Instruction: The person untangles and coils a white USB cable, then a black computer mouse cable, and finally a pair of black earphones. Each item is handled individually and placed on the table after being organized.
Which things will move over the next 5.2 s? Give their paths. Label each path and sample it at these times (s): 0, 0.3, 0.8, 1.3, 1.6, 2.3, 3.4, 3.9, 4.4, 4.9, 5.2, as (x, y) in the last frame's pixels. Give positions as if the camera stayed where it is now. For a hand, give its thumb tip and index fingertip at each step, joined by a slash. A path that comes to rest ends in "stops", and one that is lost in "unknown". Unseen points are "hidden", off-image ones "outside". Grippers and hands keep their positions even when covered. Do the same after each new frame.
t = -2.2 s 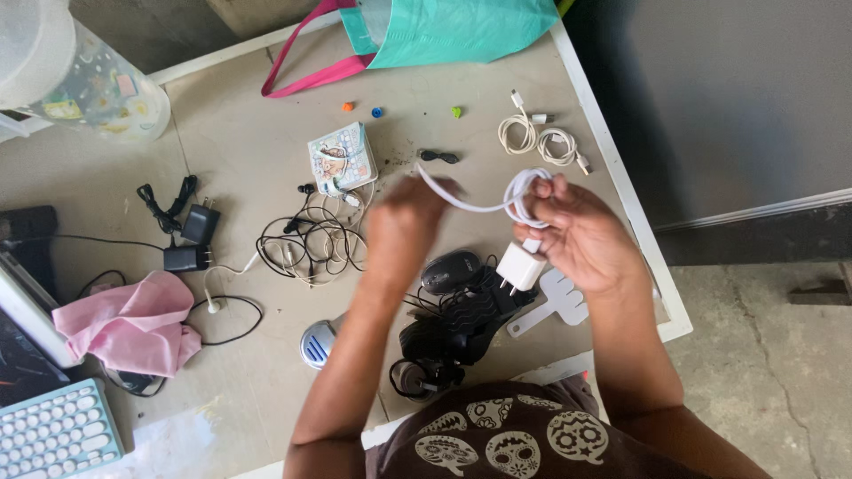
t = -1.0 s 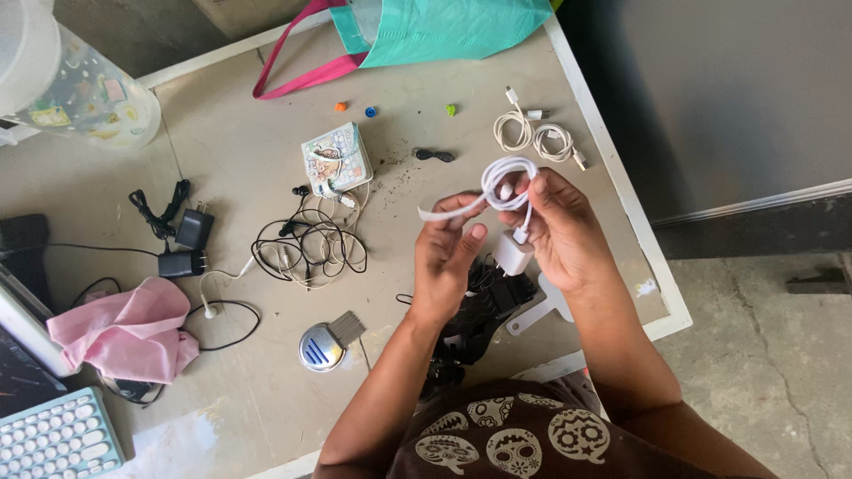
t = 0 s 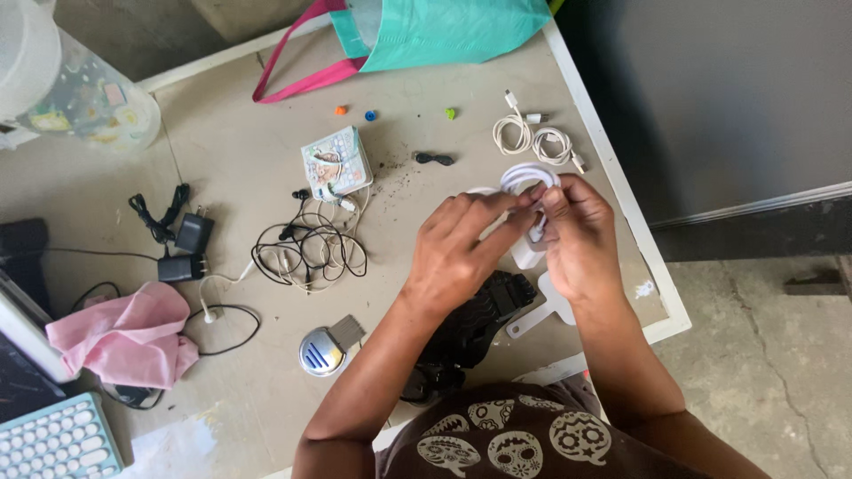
white USB cable with charger plug: (528, 193) (543, 182) (547, 168) (476, 225) (489, 229) (514, 225) (519, 215) (522, 202) (514, 216) (515, 220) (502, 223)
left hand: (509, 228)/(529, 204) (515, 277)/(526, 263) (523, 311)/(535, 300) (487, 190)/(479, 177) (490, 199)/(470, 189) (475, 207)/(483, 187) (493, 203)/(499, 191) (497, 230)/(518, 209) (486, 211)/(485, 202) (487, 225)/(480, 213) (481, 221)/(478, 204)
right hand: (551, 191)/(540, 196) (579, 175)/(559, 181) (578, 158)/(559, 148) (469, 252)/(467, 214) (473, 267)/(468, 246) (532, 214)/(523, 230) (517, 205)/(510, 198) (516, 206)/(508, 186) (509, 210)/(505, 195) (536, 208)/(511, 206) (496, 235)/(509, 210)

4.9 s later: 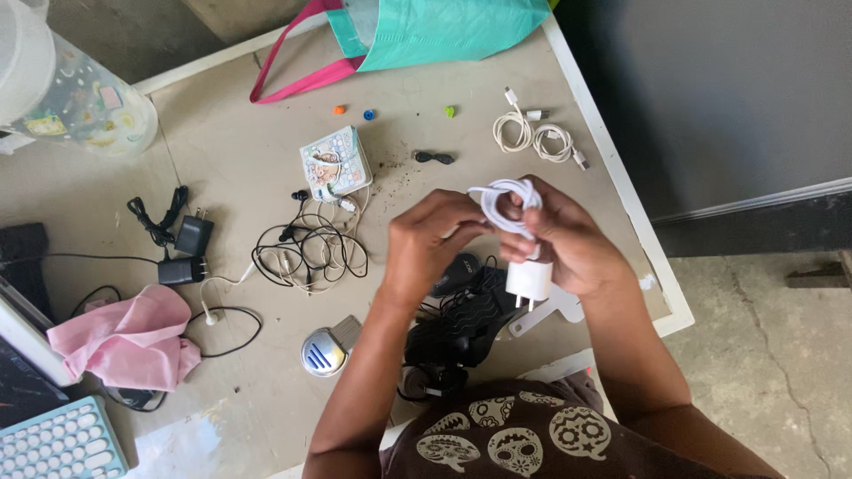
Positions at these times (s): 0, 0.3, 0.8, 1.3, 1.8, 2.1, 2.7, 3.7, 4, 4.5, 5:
white USB cable with charger plug: (514, 221) (501, 224) (495, 219) (496, 216) (493, 211) (487, 209) (488, 204) (495, 246) (493, 244) (493, 241) (503, 234)
left hand: (486, 226)/(479, 214) (480, 221)/(477, 205) (475, 222)/(443, 190) (477, 218)/(448, 174) (469, 213)/(464, 183) (471, 217)/(466, 179) (461, 212)/(447, 196) (469, 223)/(473, 217) (480, 236)/(483, 215) (479, 258)/(475, 210) (490, 239)/(484, 228)
right hand: (534, 209)/(510, 207) (495, 236)/(507, 211) (485, 229)/(492, 204) (492, 224)/(492, 215) (504, 212)/(496, 197) (490, 232)/(497, 187) (496, 227)/(501, 180) (529, 261)/(498, 236) (506, 266)/(504, 244) (498, 259)/(494, 221) (504, 225)/(517, 190)

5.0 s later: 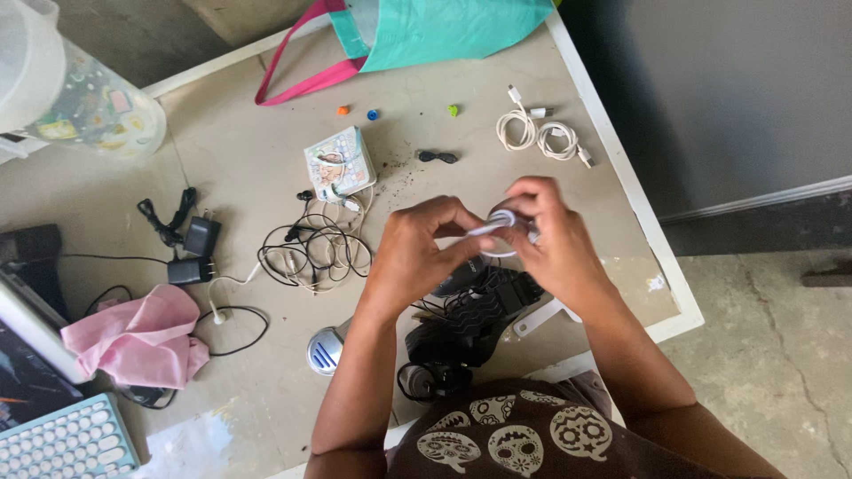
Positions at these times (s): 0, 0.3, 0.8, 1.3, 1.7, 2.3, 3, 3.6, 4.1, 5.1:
white USB cable with charger plug: (498, 232) (485, 239) (489, 240) (491, 233) (483, 220) (476, 224) (468, 242) (477, 233) (472, 226) (480, 204)
left hand: (484, 237)/(478, 227) (480, 226)/(477, 213) (467, 216)/(465, 215) (416, 189)/(415, 175) (482, 240)/(477, 198) (478, 232)/(464, 197) (458, 242)/(461, 211) (424, 187)/(433, 183) (414, 184)/(423, 181) (447, 218)/(435, 214)
right hand: (500, 223)/(512, 187) (488, 238)/(502, 210) (499, 265)/(484, 235) (502, 240)/(476, 213) (486, 230)/(484, 180) (480, 238)/(479, 202) (491, 232)/(452, 216) (493, 210)/(474, 223) (485, 200)/(468, 213) (520, 177)/(490, 182)

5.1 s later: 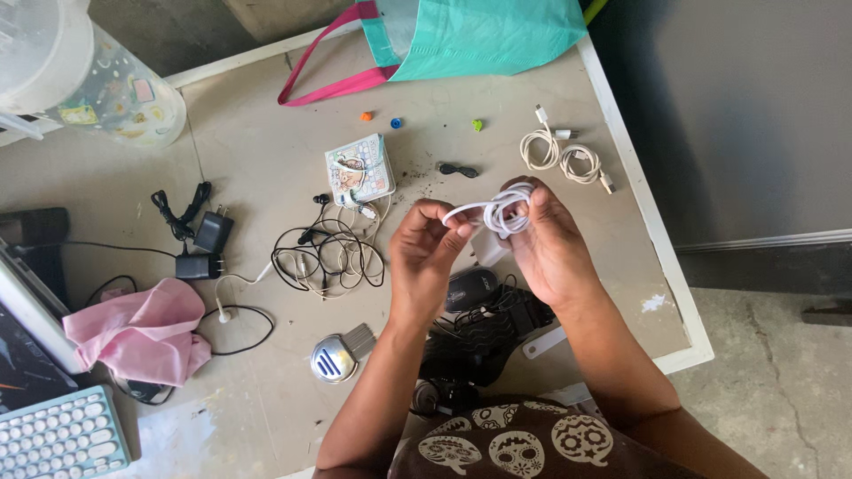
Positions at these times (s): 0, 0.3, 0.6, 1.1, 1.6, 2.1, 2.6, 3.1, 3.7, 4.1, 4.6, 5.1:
white USB cable with charger plug: (505, 216) (501, 218) (500, 220) (514, 212) (509, 202) (506, 205) (507, 241) (522, 227) (502, 218) (503, 232) (499, 241) (585, 166)
left hand: (471, 226)/(459, 222) (455, 216)/(443, 216) (466, 221)/(460, 220) (472, 253)/(471, 210) (507, 254)/(522, 232) (519, 258)/(530, 239) (502, 211)/(498, 202) (508, 243)/(502, 215) (481, 221)/(481, 199) (487, 223)/(502, 200) (483, 230)/(496, 203) (465, 234)/(462, 187)
right hand: (547, 193)/(515, 196) (542, 196)/(515, 208) (548, 196)/(515, 205) (543, 188)/(526, 202) (537, 191)/(523, 203) (550, 223)/(500, 204) (509, 248)/(503, 235) (524, 228)/(537, 198) (507, 219)/(503, 206) (522, 216)/(508, 202) (508, 258)/(508, 215) (584, 156)/(595, 139)

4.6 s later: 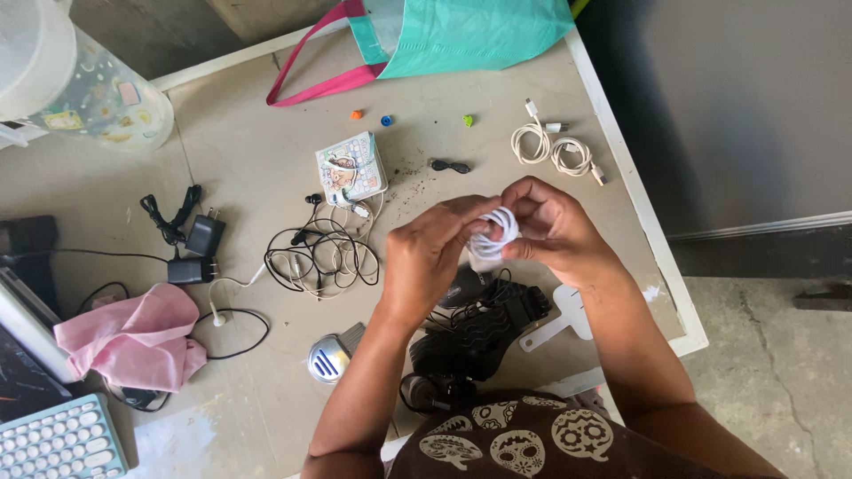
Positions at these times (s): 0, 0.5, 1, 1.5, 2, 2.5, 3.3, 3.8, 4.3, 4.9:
white USB cable with charger plug: (493, 236) (579, 158) (566, 146) (558, 154) stops
small bundled black cable: (450, 165) (450, 165) (450, 165) (459, 162) (541, 163) stops
small patterned box: (350, 168) (350, 168) (350, 168) (350, 168) (354, 170) (317, 47) hidden hidden hidden hidden
black wired computer mouse: (465, 285) (465, 285) (465, 285) (465, 285) (465, 285) (465, 285) (465, 285) (452, 288) (456, 263) (469, 255)
white earphones: (322, 261) (322, 261) (322, 261) (322, 261) (322, 261) (322, 261) (329, 237) (286, 254) (307, 233) (307, 233)
left hand: (478, 226)/(490, 198) (460, 230)/(456, 183) (470, 297)/(470, 247) (462, 273)/(453, 235) (379, 208)/(356, 124) (348, 69)/(301, 28) (359, 163)/(352, 151) (253, 209)/(238, 185) (456, 283)/(441, 245) (441, 259)/(442, 211)
right hand: (503, 253)/(503, 210) (578, 149)/(588, 131) (570, 143)/(587, 114) (467, 165)/(474, 157) (532, 172)/(550, 144) (456, 196)/(460, 172) (401, 200)/(386, 190) (470, 330)/(433, 261) (468, 289)/(456, 253) (473, 256)/(462, 237)

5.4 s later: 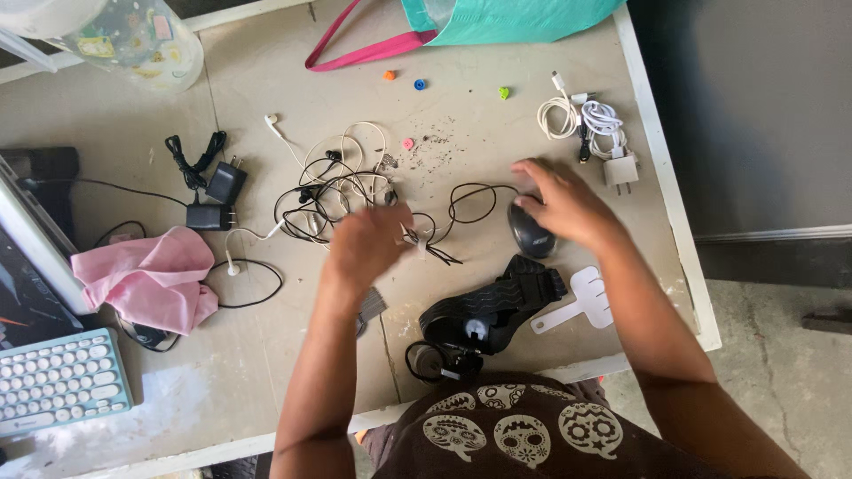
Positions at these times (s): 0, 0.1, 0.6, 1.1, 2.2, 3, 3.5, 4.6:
black wired computer mouse: (531, 228) (531, 228) (531, 228) (528, 233) (528, 230) (539, 230) (512, 229) (518, 221)
white earphones: (338, 184) (338, 184) (338, 184) (386, 199) (323, 179) stops
black earphones: (330, 197) (330, 197) (330, 197) (390, 206) (327, 190) stops
left hand: (410, 236)/(405, 219) (425, 260)/(418, 230) (435, 232)/(433, 229) (396, 231)/(395, 233) (499, 198)/(469, 186) (529, 226)/(525, 205) (483, 195)/(469, 130) (496, 196)/(492, 159)
right hand: (518, 194)/(514, 167) (509, 196)/(504, 178) (447, 239)/(452, 219) (587, 154)/(571, 141) (576, 134)/(549, 139) (655, 118)/(629, 109) (652, 96)/(573, 108) (495, 181)/(480, 200)

